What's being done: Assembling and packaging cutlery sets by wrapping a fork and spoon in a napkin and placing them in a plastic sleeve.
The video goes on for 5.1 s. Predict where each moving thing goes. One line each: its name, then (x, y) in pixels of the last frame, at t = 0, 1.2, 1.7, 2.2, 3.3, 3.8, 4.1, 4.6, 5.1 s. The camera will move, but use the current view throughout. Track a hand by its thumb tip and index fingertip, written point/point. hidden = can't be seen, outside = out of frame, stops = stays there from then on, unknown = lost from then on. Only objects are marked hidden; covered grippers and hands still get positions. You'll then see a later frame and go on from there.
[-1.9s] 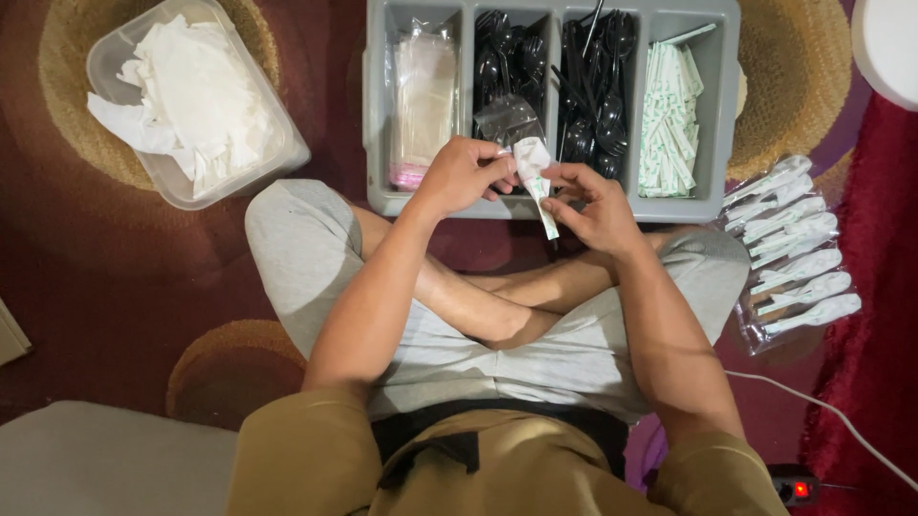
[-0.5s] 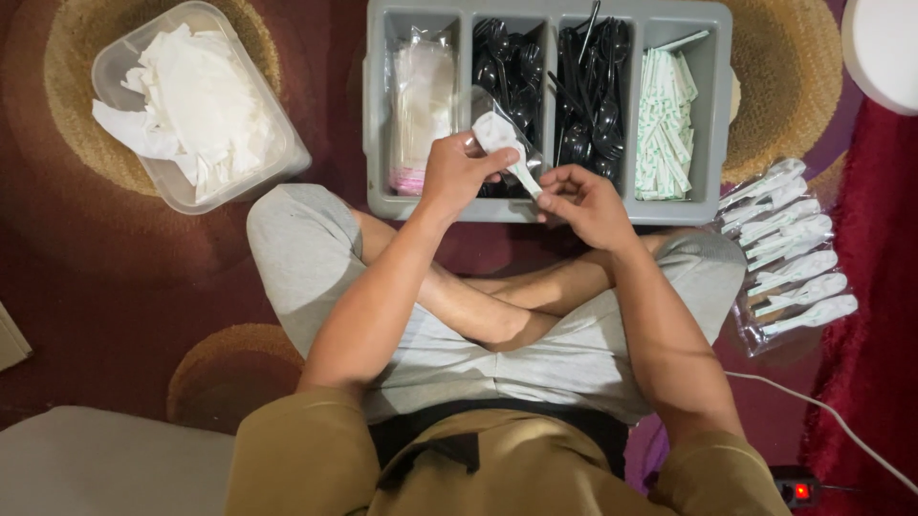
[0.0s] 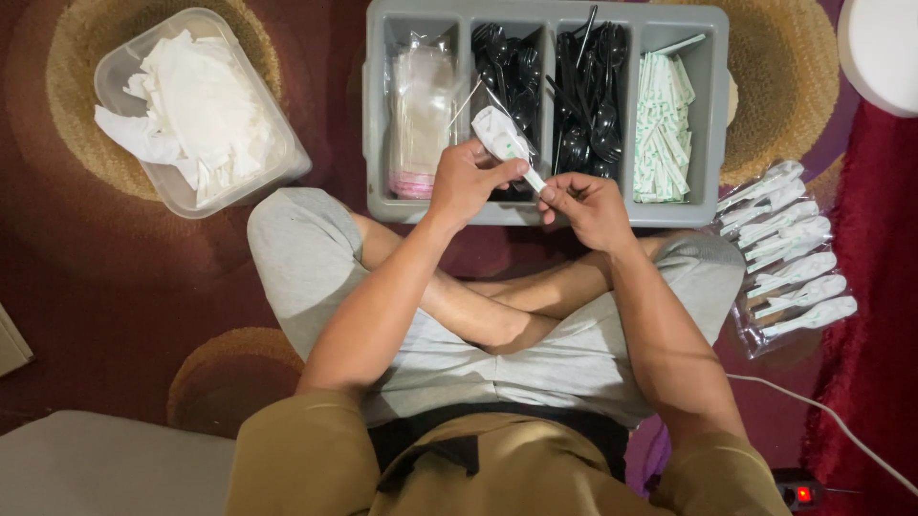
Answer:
napkin-wrapped cutlery bundle: (508, 146) (491, 128) (494, 117) (533, 157) (814, 274) (797, 271) stops
clear plastic sleeve: (496, 132) (497, 135) (501, 132) (531, 177) (804, 278) (788, 276) stops
left hand: (528, 164)/(517, 157) (528, 157)/(515, 162) (536, 174)/(528, 172) (550, 225)/(517, 219) (531, 289)/(518, 277) (523, 279)/(520, 274) (458, 166)/(450, 162) (429, 131)/(425, 126) (177, 91)/(164, 99)
right hand: (542, 191)/(539, 189) (531, 200)/(535, 195) (533, 195)/(542, 194) (553, 204)/(542, 177) (820, 290)/(855, 291) (819, 218)/(813, 234) (664, 138)/(671, 142) (561, 163)/(562, 155) (569, 162)/(573, 160)

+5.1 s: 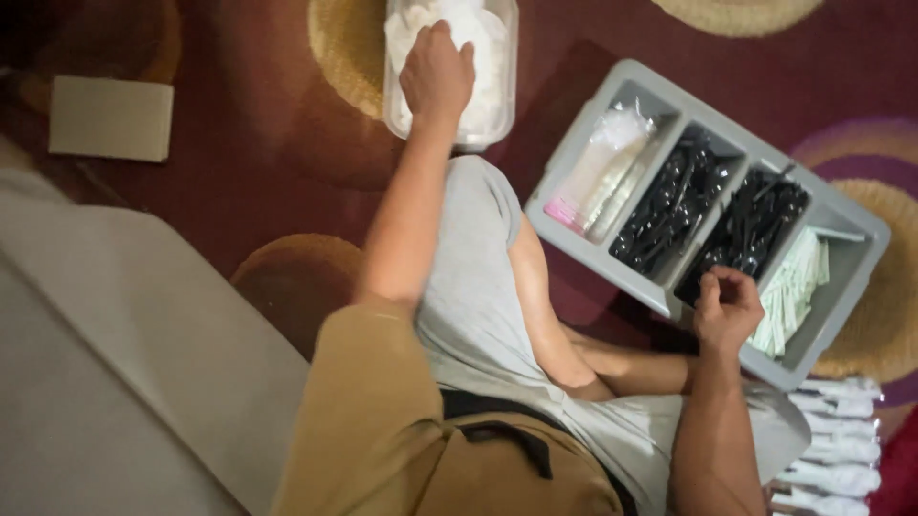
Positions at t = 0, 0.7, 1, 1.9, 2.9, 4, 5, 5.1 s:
white paper napkin: hidden (450, 42) (556, 17) (711, 285) (667, 256) (643, 240) (758, 277) (758, 276)
left hand: (468, 43)/(451, 42) (429, 3)/(432, 24) (566, 71)/(572, 50) (698, 308)/(701, 278) (671, 218)/(663, 220) (660, 205)/(643, 205) (664, 233)/(649, 229) (676, 227)/(663, 216)
right hand: (713, 273)/(716, 273) (678, 285)/(678, 279) (689, 282)/(685, 280) (700, 271)/(704, 270) (685, 267)/(673, 271) (711, 278)/(730, 264) (757, 290)/(804, 273) (756, 287)/(805, 270)

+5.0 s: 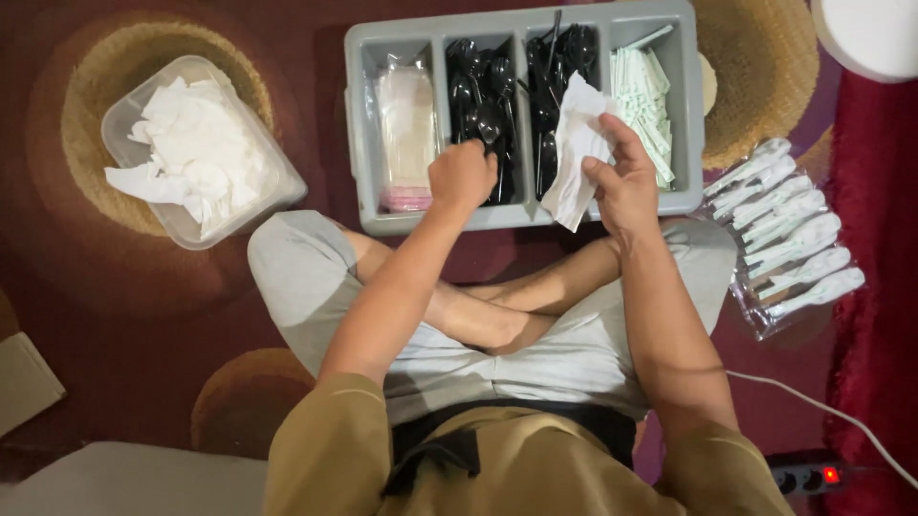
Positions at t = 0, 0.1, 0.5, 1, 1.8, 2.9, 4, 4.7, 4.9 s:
white paper napkin: (578, 148) (577, 147) (558, 144) (550, 157) (552, 168) (545, 173) (529, 157) (511, 176) (512, 177)
black plastic fork and spoon: (486, 135) (482, 129) (538, 165) (544, 195) (551, 182) (541, 177) (515, 181) (507, 199) (508, 199)
left hand: (492, 158)/(481, 162) (491, 149)/(480, 145) (533, 194)/(529, 183) (533, 184)/(517, 151) (539, 209)/(541, 190) (532, 200)/(531, 191) (520, 184)/(516, 174) (508, 167)/(504, 161) (496, 164)/(505, 157)
right hand: (585, 159)/(610, 117) (582, 158)/(609, 114) (569, 167)/(593, 123) (550, 170)/(591, 117) (582, 151)/(593, 115) (558, 168)/(567, 145) (537, 187)/(520, 157) (507, 208)/(504, 187) (506, 208)/(502, 188)

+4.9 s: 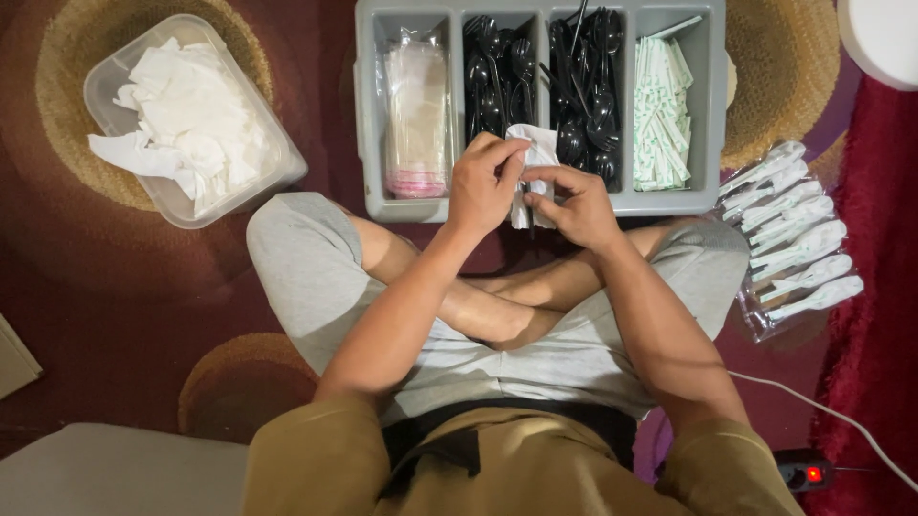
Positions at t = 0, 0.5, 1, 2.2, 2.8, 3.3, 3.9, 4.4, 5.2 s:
white paper napkin: (534, 166) (528, 174) (527, 174) (541, 159) (555, 149) (566, 136) (575, 128) (578, 133) (593, 123)
black plastic fork and spoon: (528, 189) (528, 195) (528, 195) (538, 174) (551, 163) (562, 147) (571, 134) (573, 140) (588, 131)
left hand: (519, 151)/(528, 144) (519, 155)/(511, 149) (517, 159)/(513, 143) (539, 176)/(520, 148) (537, 178)/(543, 168) (543, 182)/(547, 178) (546, 176)/(549, 167) (541, 176)/(549, 165) (550, 182)/(556, 187)
right hand: (525, 198)/(522, 177) (523, 205)/(526, 172) (528, 203)/(557, 127) (535, 185)/(544, 141) (557, 179)/(565, 127) (573, 173)/(581, 116) (566, 161)/(592, 114) (563, 160)/(600, 109) (581, 148)/(626, 95)

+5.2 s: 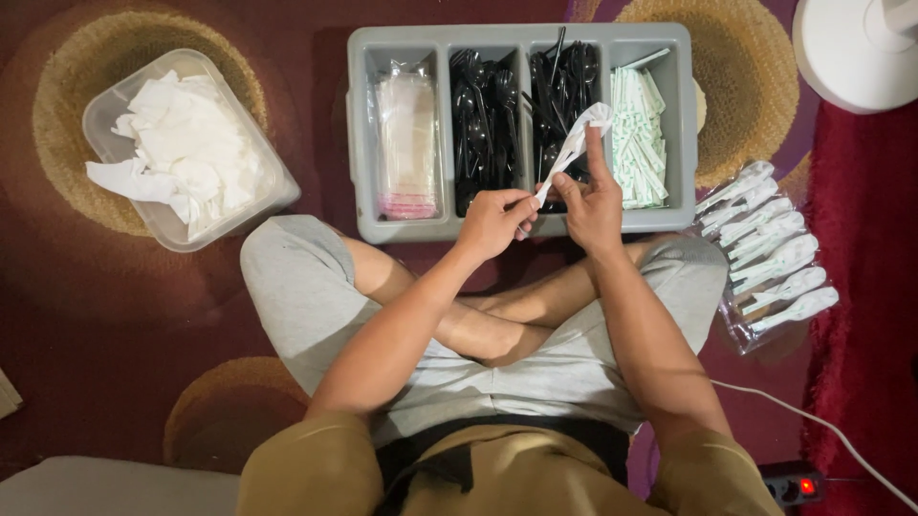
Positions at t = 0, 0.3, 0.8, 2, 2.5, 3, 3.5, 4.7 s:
white paper napkin: (572, 146) (583, 144) (790, 145) (743, 138) (575, 150) (564, 152) (562, 152) (589, 150)
black plastic fork and spoon: (568, 153) (579, 151) (778, 149) (735, 144) hidden hidden hidden hidden
green-and-white toothpick packet: hidden hidden hidden (650, 127) (555, 178) (556, 171) (553, 172) (573, 179)
left hand: (535, 201)/(540, 206) (538, 207)/(544, 214) (597, 190)/(590, 199) (651, 124)/(637, 143) (550, 185)/(552, 170) (540, 190)/(545, 181) (543, 196)/(548, 186) (409, 161)/(409, 161)
right hand: (562, 169)/(602, 120) (577, 165)/(621, 123) (762, 150)/(817, 142) (718, 152)/(771, 127) (561, 187)/(587, 138) (555, 189)/(575, 142) (557, 188)/(574, 147) (585, 176)/(615, 132)

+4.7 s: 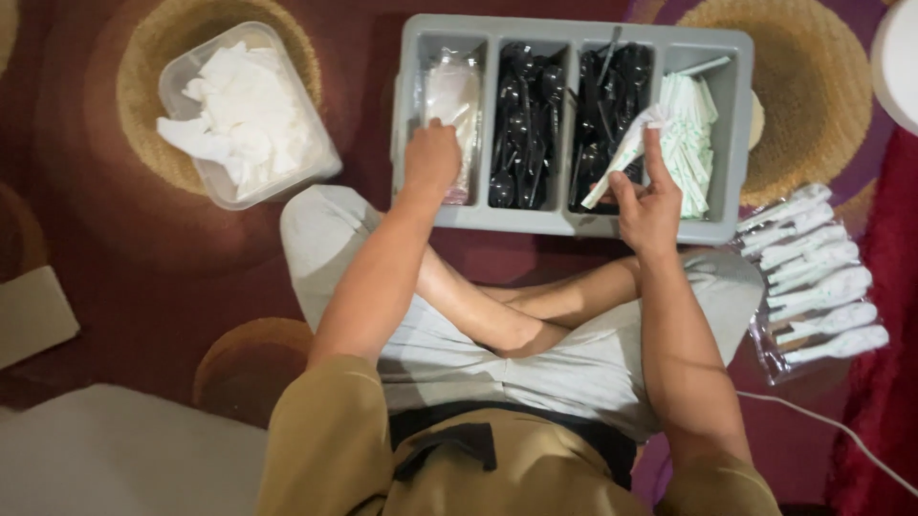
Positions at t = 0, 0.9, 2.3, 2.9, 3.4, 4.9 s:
white paper napkin: (628, 148) (589, 165) (593, 165) (540, 189) (547, 190) (551, 180)
green-and-white toothpick packet: (608, 176) (577, 203) (577, 199) (541, 220) (549, 219) (556, 210)
clear plastic sleeve: (450, 122) (521, 152) (521, 155) (515, 131) (520, 137) (533, 121)
left hand: (449, 145)/(448, 145) (551, 188)/(499, 122) (528, 150)/(519, 145) (530, 143)/(521, 136) (541, 161)/(536, 147) (549, 173)/(543, 153)
right hand: (621, 174)/(657, 132) (580, 196)/(604, 141) (593, 195)/(618, 147) (542, 221)/(543, 175) (551, 217)/(550, 172) (559, 209)/(588, 155)

